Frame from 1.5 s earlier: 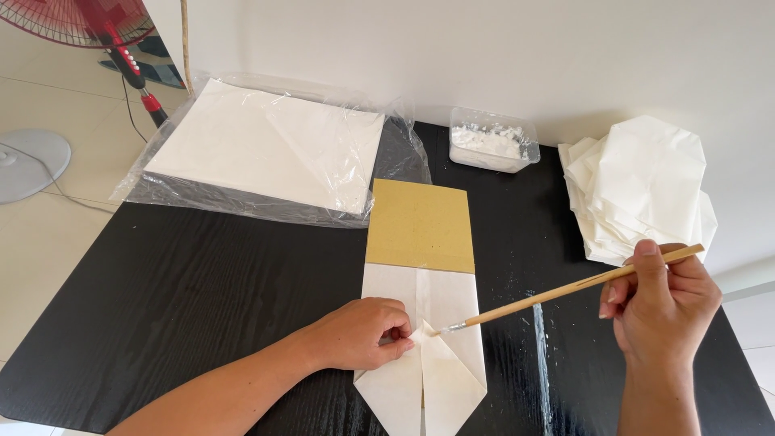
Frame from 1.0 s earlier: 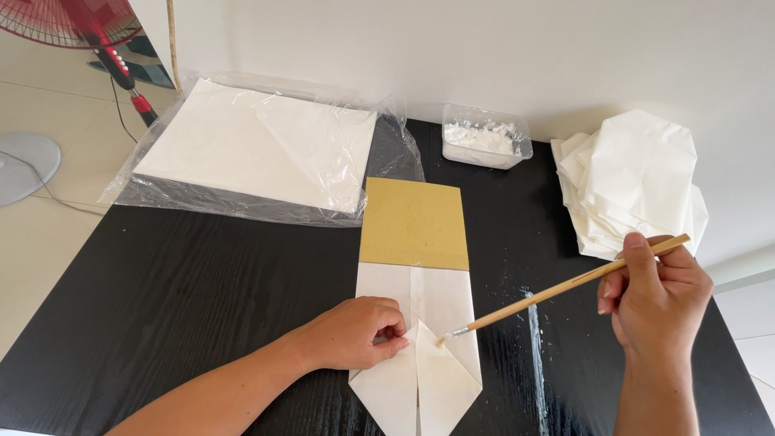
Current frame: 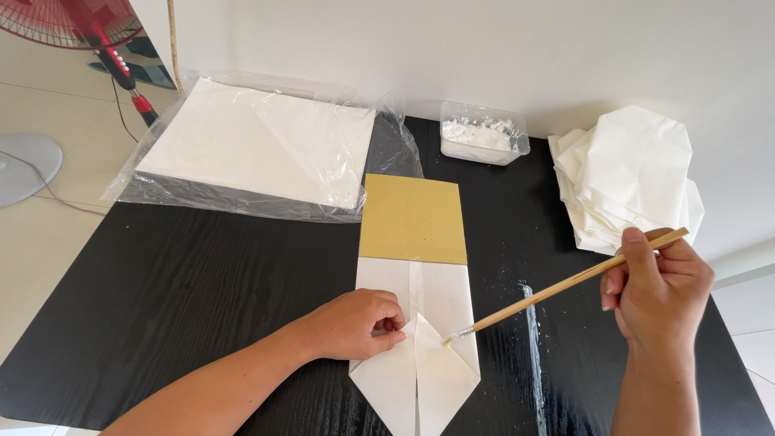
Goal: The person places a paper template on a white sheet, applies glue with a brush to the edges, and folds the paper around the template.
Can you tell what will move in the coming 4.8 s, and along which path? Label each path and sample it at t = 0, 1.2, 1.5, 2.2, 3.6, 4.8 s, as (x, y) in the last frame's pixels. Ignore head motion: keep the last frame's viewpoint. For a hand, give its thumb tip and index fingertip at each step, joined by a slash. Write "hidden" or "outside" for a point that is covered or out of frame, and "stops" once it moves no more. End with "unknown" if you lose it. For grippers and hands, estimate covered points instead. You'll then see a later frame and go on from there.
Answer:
wooden-handled glue brush: (566, 286) (535, 281) (550, 276) (543, 276) (546, 288) (537, 293)
left hand: (401, 338)/(393, 341) (398, 346)/(397, 338) (398, 347)/(397, 337) (398, 351)/(397, 338) (393, 370)/(413, 303) (394, 375)/(414, 280)
right hand: (632, 228)/(626, 251) (601, 228)/(595, 254) (625, 227)/(613, 252) (613, 228)/(603, 255) (629, 251)/(606, 264) (606, 268)/(585, 278)

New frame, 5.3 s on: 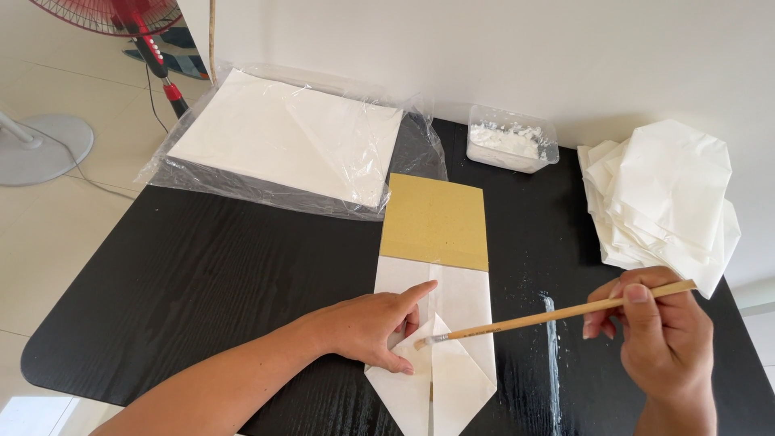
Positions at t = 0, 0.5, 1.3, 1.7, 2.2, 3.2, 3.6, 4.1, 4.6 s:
wooden-handled glue brush: (557, 314) (560, 315) (585, 298) (572, 299) (595, 293) (583, 295) (574, 304) (649, 208) (577, 148)
white paper folded around a yellow template: (434, 319) (434, 320) (433, 319) (433, 320) (434, 320) (434, 321) (434, 321) (435, 321) (435, 300)
right hand: (636, 289)/(614, 297) (638, 290)/(617, 300) (675, 276)/(648, 286) (653, 269)/(632, 284) (688, 265)/(656, 283) (668, 266)/(644, 283) (655, 265)/(635, 287) (769, 222)/(728, 230) (622, 161)/(604, 173)

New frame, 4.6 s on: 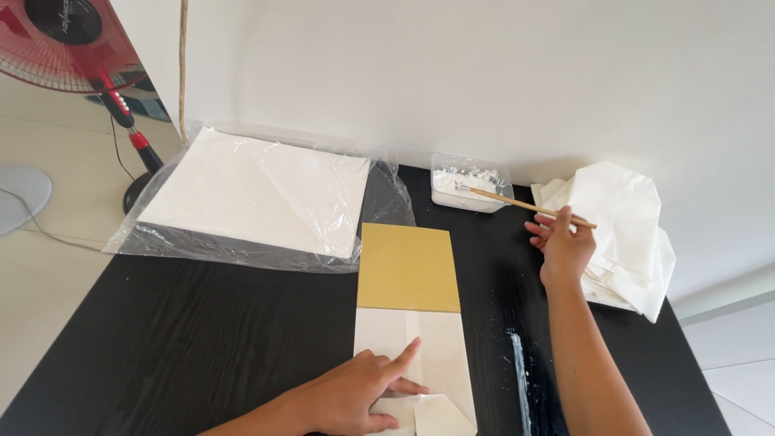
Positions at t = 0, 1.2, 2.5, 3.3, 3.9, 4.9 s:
white paper folded around a yellow template: (412, 354) (408, 395) (407, 399) (407, 413) (408, 423) (412, 381)
left hand: (403, 427)/(421, 340) outside/(406, 379) outside/(412, 422) outside outside (401, 435)/(401, 348)
right hand: (567, 207)/(554, 217) (437, 430)/(425, 417) outside/(435, 407) outside outside (399, 434)/(432, 434)

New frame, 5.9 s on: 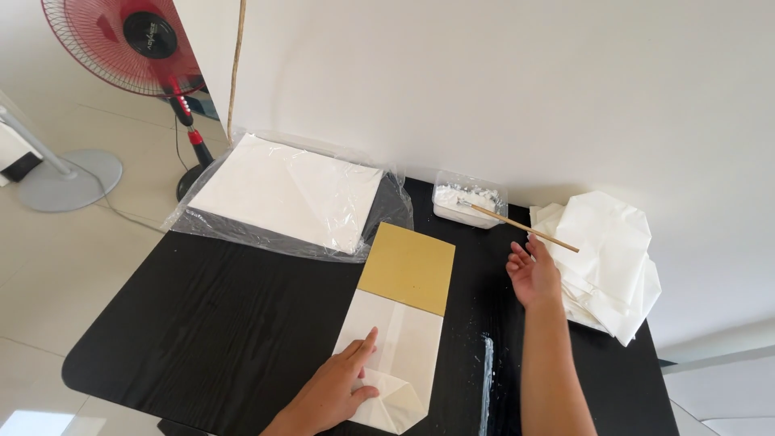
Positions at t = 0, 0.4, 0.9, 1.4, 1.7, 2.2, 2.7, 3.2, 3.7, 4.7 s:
wooden-handled glue brush: (517, 224) (519, 220) (518, 221) (502, 212) (520, 228) (529, 415) outside outside outside outside
white paper folded around a yellow template: (392, 342) (388, 338) (391, 342) (396, 334) (399, 337) (387, 353) (383, 361) (383, 363) (382, 363) (389, 355)
left hand: (378, 391)/(376, 328) (356, 421)/(363, 376) (354, 434)/(366, 409) (354, 402)/(359, 402) (360, 410)/(364, 409) outside/(353, 398) outside/(355, 383) outside/(356, 383) outside/(358, 385) outside/(358, 380)
right hand: (530, 236)/(528, 241) (538, 222)/(529, 222) (536, 224)/(525, 226) (520, 214)/(512, 213) (554, 237)/(539, 240) outside/(558, 435) outside outside outside outside

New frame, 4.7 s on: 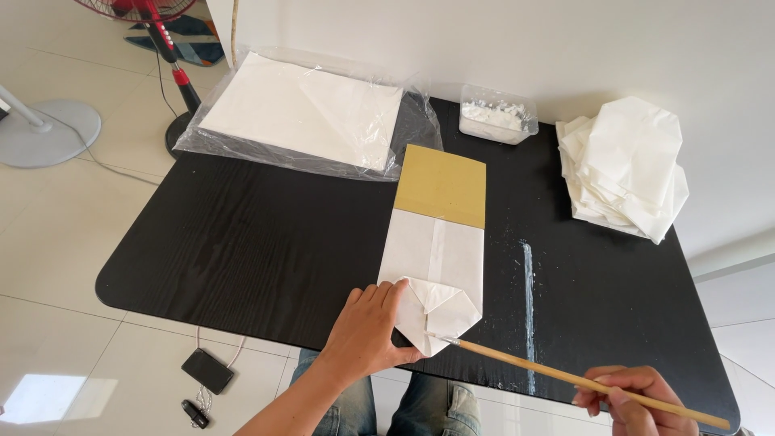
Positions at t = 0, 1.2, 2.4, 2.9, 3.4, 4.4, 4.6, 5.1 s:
wooden-handled glue brush: (574, 379) (561, 384) (591, 388) (556, 363) (574, 359) (582, 376) (576, 382) (586, 373)
left hand: (425, 356)/(404, 285) (423, 356)/(406, 285) (424, 357)/(412, 286) (423, 355)/(427, 300) stops
right hand: (610, 389)/(597, 389) (596, 394)/(583, 391) (642, 397)/(631, 398) (609, 361)/(592, 367) (626, 354)/(609, 361) (628, 372)/(612, 381) (622, 379)/(607, 389) (635, 373)/(621, 378)

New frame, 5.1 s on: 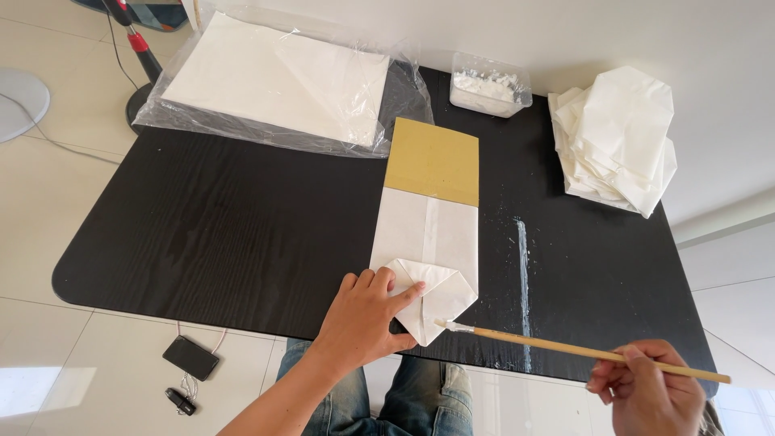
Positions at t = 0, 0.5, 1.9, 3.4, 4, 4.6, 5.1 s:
wooden-handled glue brush: (581, 351) (575, 358) (561, 331) (535, 310) (565, 314) (564, 317) (540, 312)
left hand: (417, 340)/(420, 283) (417, 341)/(420, 283) (419, 342)/(400, 254) stops
right hand: (631, 350)/(617, 354) (627, 352)/(613, 361) (593, 319)/(581, 336) (562, 296)/(551, 318) (600, 301)/(587, 321) (596, 303)/(582, 323) (574, 298)/(561, 320)

